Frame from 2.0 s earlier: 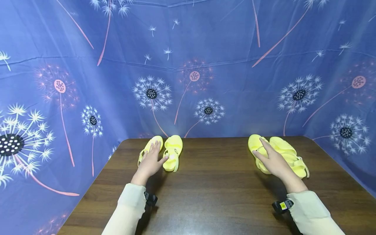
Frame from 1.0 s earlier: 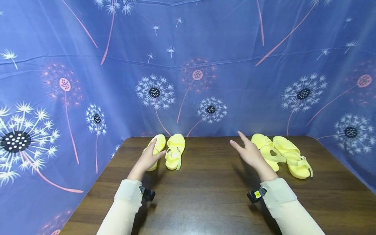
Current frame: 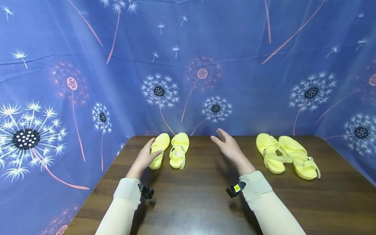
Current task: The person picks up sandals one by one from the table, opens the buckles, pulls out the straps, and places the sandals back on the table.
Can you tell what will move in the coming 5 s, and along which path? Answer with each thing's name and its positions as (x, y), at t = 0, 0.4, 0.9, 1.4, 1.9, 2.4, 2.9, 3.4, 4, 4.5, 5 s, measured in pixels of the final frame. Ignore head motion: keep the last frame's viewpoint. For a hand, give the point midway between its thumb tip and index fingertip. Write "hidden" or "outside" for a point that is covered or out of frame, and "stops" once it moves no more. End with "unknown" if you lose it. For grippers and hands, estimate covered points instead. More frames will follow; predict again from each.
yellow sandal: (159, 150) (159, 150) (159, 150) (159, 150) (159, 150) (159, 150) (157, 150) (157, 150) (157, 150) (155, 146) (157, 142)
left hand: (160, 145) (157, 145) (154, 147) (154, 147) (151, 148) (152, 150) (152, 153) (153, 154) (152, 153) (152, 149) (152, 145)
right hand: (219, 132) (204, 133) (191, 133) (176, 139) (167, 143) (162, 155) (162, 156) (159, 157) (160, 155) (159, 152) (161, 147)

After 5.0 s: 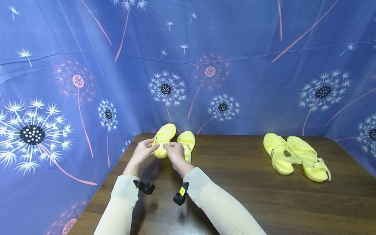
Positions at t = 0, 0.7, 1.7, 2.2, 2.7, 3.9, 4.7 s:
yellow sandal: (164, 140) (170, 137) (185, 135) (192, 136) (200, 138) (220, 153) (224, 163)
left hand: (159, 142) (166, 139) (181, 138) (189, 138) (198, 141) (219, 157) (223, 169)
right hand: (168, 145) (175, 142) (191, 141) (200, 141) (209, 144) (232, 161) (235, 173)

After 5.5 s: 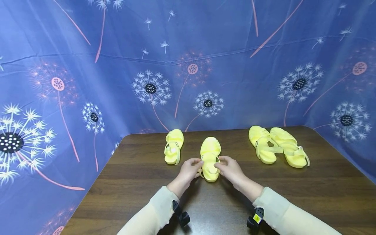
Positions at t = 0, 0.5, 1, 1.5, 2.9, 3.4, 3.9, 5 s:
right hand: (220, 162) (210, 151) (205, 156) (206, 158) stops

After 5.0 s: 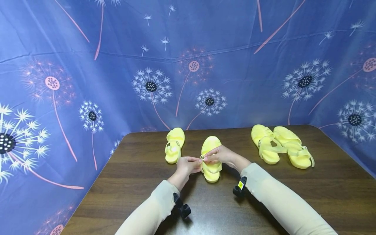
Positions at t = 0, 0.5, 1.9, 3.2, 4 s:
left hand: (205, 162) (205, 161) (204, 160) (203, 153) (198, 150)

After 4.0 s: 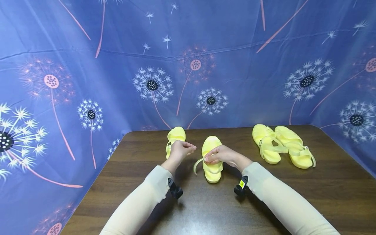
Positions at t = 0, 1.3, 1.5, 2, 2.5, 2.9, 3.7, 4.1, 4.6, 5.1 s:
left hand: (199, 149) (209, 160) (209, 160) (209, 160) (209, 160) (211, 161) (210, 161) stops
right hand: (209, 161) (211, 158) (211, 157) (214, 157) (216, 154) (212, 156) (217, 157) (213, 154) (212, 158) (222, 158)

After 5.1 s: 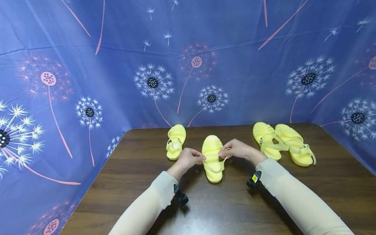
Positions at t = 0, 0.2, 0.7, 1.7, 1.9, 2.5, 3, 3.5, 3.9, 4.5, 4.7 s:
yellow sandal: (213, 159) (213, 158) (214, 159) (214, 159) (214, 159) (214, 160) (214, 160) (212, 156) (208, 148) (199, 142) (197, 142)
left hand: (209, 159) (209, 160) (209, 160) (208, 158) (207, 159) (210, 165) (213, 167) (211, 162) (206, 155) (197, 147) (196, 148)
right hand: (224, 156) (225, 155) (227, 144) (229, 146) (229, 151) (226, 162) (226, 166) (223, 162) (218, 154) (208, 146) (206, 146)

